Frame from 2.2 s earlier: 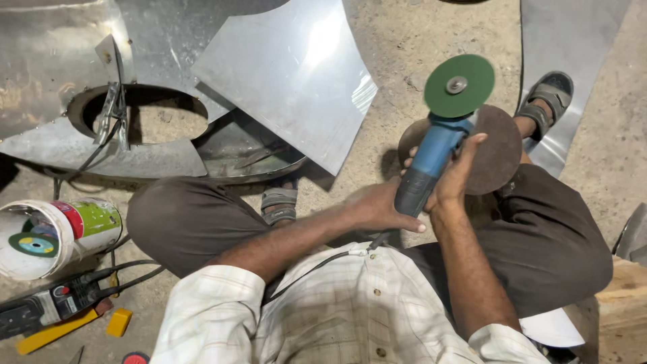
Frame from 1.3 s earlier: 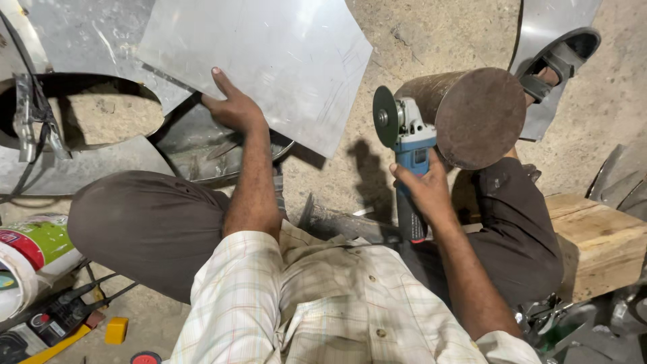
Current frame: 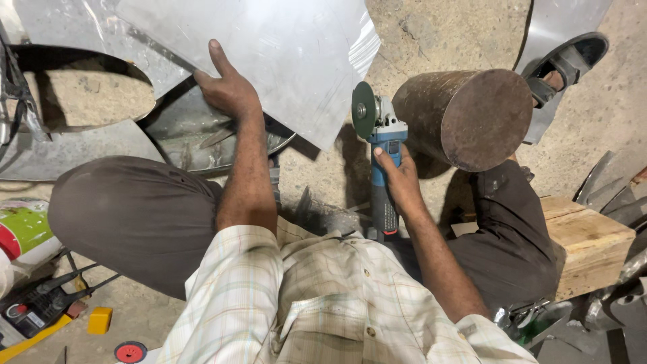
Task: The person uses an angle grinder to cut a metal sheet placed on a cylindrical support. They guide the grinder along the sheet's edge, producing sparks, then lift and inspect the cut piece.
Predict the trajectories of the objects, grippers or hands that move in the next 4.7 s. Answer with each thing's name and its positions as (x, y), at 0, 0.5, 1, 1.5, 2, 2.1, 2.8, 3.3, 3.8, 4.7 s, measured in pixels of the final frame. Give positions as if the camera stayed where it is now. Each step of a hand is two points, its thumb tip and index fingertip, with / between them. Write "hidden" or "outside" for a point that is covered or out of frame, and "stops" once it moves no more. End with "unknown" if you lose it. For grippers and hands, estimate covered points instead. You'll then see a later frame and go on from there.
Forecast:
blue angle grinder with green disc: (387, 150) (389, 147) (392, 141) (393, 145) (394, 139) (394, 141) (395, 138) (394, 136) (398, 129) (401, 114)
left hand: (209, 37)/(201, 58) (210, 35)/(208, 57) (215, 40)/(219, 60) (214, 36)/(221, 55) (215, 34)/(223, 54) (214, 34)/(223, 55) (214, 34)/(222, 52) (216, 35)/(225, 54) (217, 36)/(226, 53) (217, 38)/(231, 55)
right hand: (379, 151)/(380, 145) (379, 149)/(381, 144) (381, 143)/(385, 137) (380, 146)/(385, 138) (380, 140)/(385, 134) (380, 143)/(386, 137) (380, 139)/(386, 135) (380, 135)/(386, 133) (381, 128)/(387, 124) (387, 112)/(392, 108)

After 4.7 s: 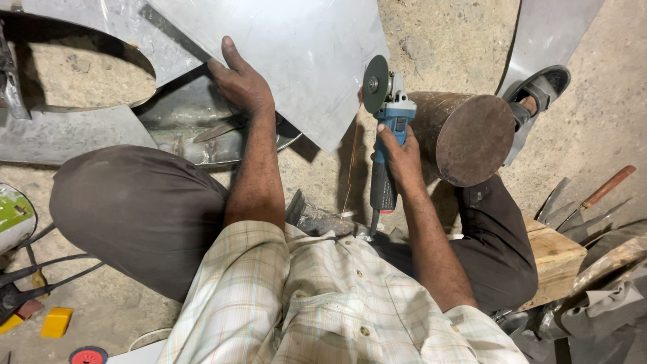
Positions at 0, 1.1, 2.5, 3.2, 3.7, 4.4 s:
blue angle grinder with green disc: (393, 126) (388, 156) (395, 144) (396, 137) (398, 131) (401, 123)
angular flat metal sheet: (279, 43) (278, 55) (279, 60) (280, 57) stops
left hand: (219, 32)/(230, 51) (217, 50)/(227, 68) (219, 52)/(229, 69) (220, 53)/(232, 65) (221, 55)/(233, 64) (217, 57)/(237, 70)
right hand: (381, 124)/(384, 121) (375, 156)/(381, 152) (380, 144)/(386, 141) (380, 135)/(388, 130) (383, 128)/(389, 125) (385, 121)/(390, 118)

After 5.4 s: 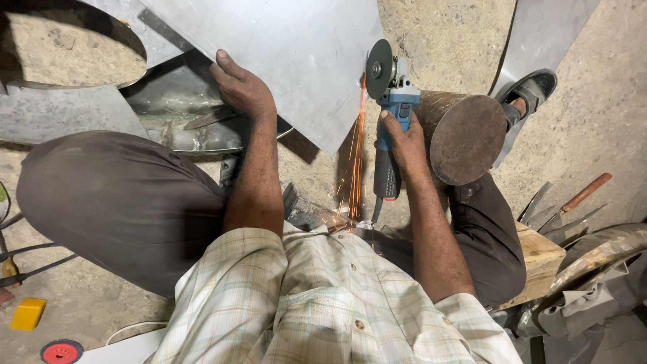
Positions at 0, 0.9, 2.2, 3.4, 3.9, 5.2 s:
blue angle grinder with green disc: (398, 112) (399, 109) (401, 118) (391, 151) (395, 144) (406, 126)
angular flat metal sheet: (278, 44) (280, 46) (285, 47) (288, 49) stops
right hand: (383, 109)/(389, 105) (384, 106)/(390, 103) (385, 113)/(392, 111) (377, 149)/(384, 145) (380, 145)/(388, 140) (391, 125)/(401, 121)

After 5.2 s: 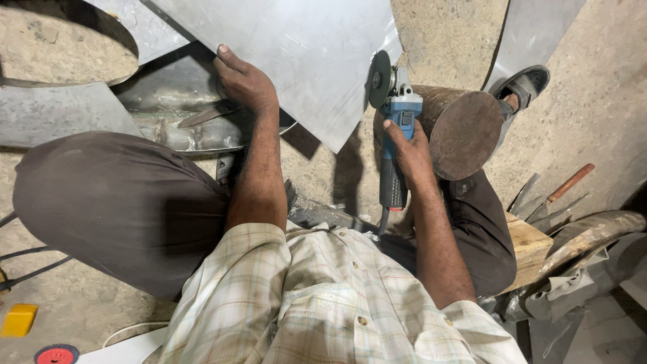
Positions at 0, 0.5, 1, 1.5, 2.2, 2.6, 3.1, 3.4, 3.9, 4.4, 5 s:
blue angle grinder with green disc: (401, 120) (402, 112) (403, 108) (402, 106) (404, 102) (402, 102) (414, 112) (417, 140) (392, 147) (368, 133) (368, 130)
angular flat metal sheet: (287, 42) (286, 41) (283, 34) (283, 33) (283, 32) (282, 31) (279, 8) (275, 14) (265, 18) (291, 34) (294, 46)
left hand: (213, 38)/(235, 47) (214, 38)/(234, 44) (218, 41)/(233, 47) (219, 40)/(234, 47) (221, 40)/(235, 48) (220, 41)/(234, 47) (207, 28)/(223, 38) outside outside/(172, 7) (244, 16)/(221, 29) (248, 20)/(227, 45)
right hand: (387, 120)/(396, 116) (389, 113)/(399, 109) (388, 109)/(395, 103) (387, 106)/(397, 101) (389, 102)/(399, 97) (386, 100)/(396, 94) (404, 115)/(403, 111) (416, 137)/(408, 134) (389, 147)/(385, 140) (361, 133)/(361, 126) (362, 130)/(360, 128)

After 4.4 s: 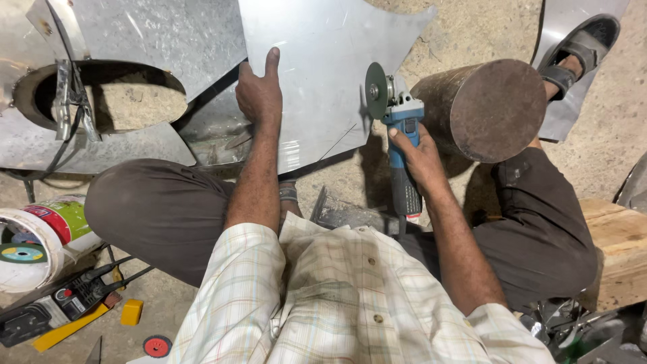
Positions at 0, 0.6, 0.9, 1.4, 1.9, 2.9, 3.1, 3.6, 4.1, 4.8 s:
blue angle grinder with green disc: (402, 131) (402, 128) (402, 130) (399, 124) (403, 121) (404, 117) (405, 115) stops
angular flat metal sheet: (318, 56) (322, 65) (320, 71) (312, 74) (318, 78) stops
left hand: (276, 50)/(261, 66) (279, 52)/(267, 77) (275, 54)/(269, 78) (276, 64)/(233, 81) (283, 68)/(254, 85) (281, 68)/(258, 85) (279, 67)/(259, 83) (280, 67)/(259, 85) (278, 67)/(252, 81) (268, 57)/(251, 73)
right hand: (394, 132)/(396, 126) (395, 129)/(396, 129) (394, 131)/(394, 132) (391, 126)/(392, 124) (394, 121)/(396, 121) (394, 119)/(398, 117) (394, 117)/(400, 114) (396, 114)/(400, 111) (398, 118)/(403, 116) (393, 114)/(399, 109)

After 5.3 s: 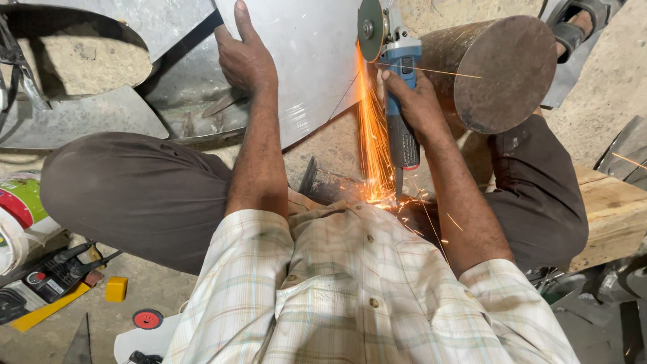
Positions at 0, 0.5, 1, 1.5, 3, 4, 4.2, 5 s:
blue angle grinder with green disc: (400, 71) (403, 75) (406, 79) (406, 80) (406, 96) (410, 91) stops
angular flat metal sheet: (305, 23) (309, 31) (309, 36) (311, 38) (315, 40) (319, 43) stops
left hand: (239, 1)/(237, 26) (241, 9)/(224, 20) (243, 15)/(225, 19) (245, 16)/(237, 28) (251, 19)/(249, 31) (256, 19)/(254, 33) stops
right hand: (386, 75)/(390, 75) (390, 79)/(394, 76) (394, 83)/(395, 83) (395, 83)/(397, 81) (394, 100)/(398, 97) (398, 93)/(402, 95) stops

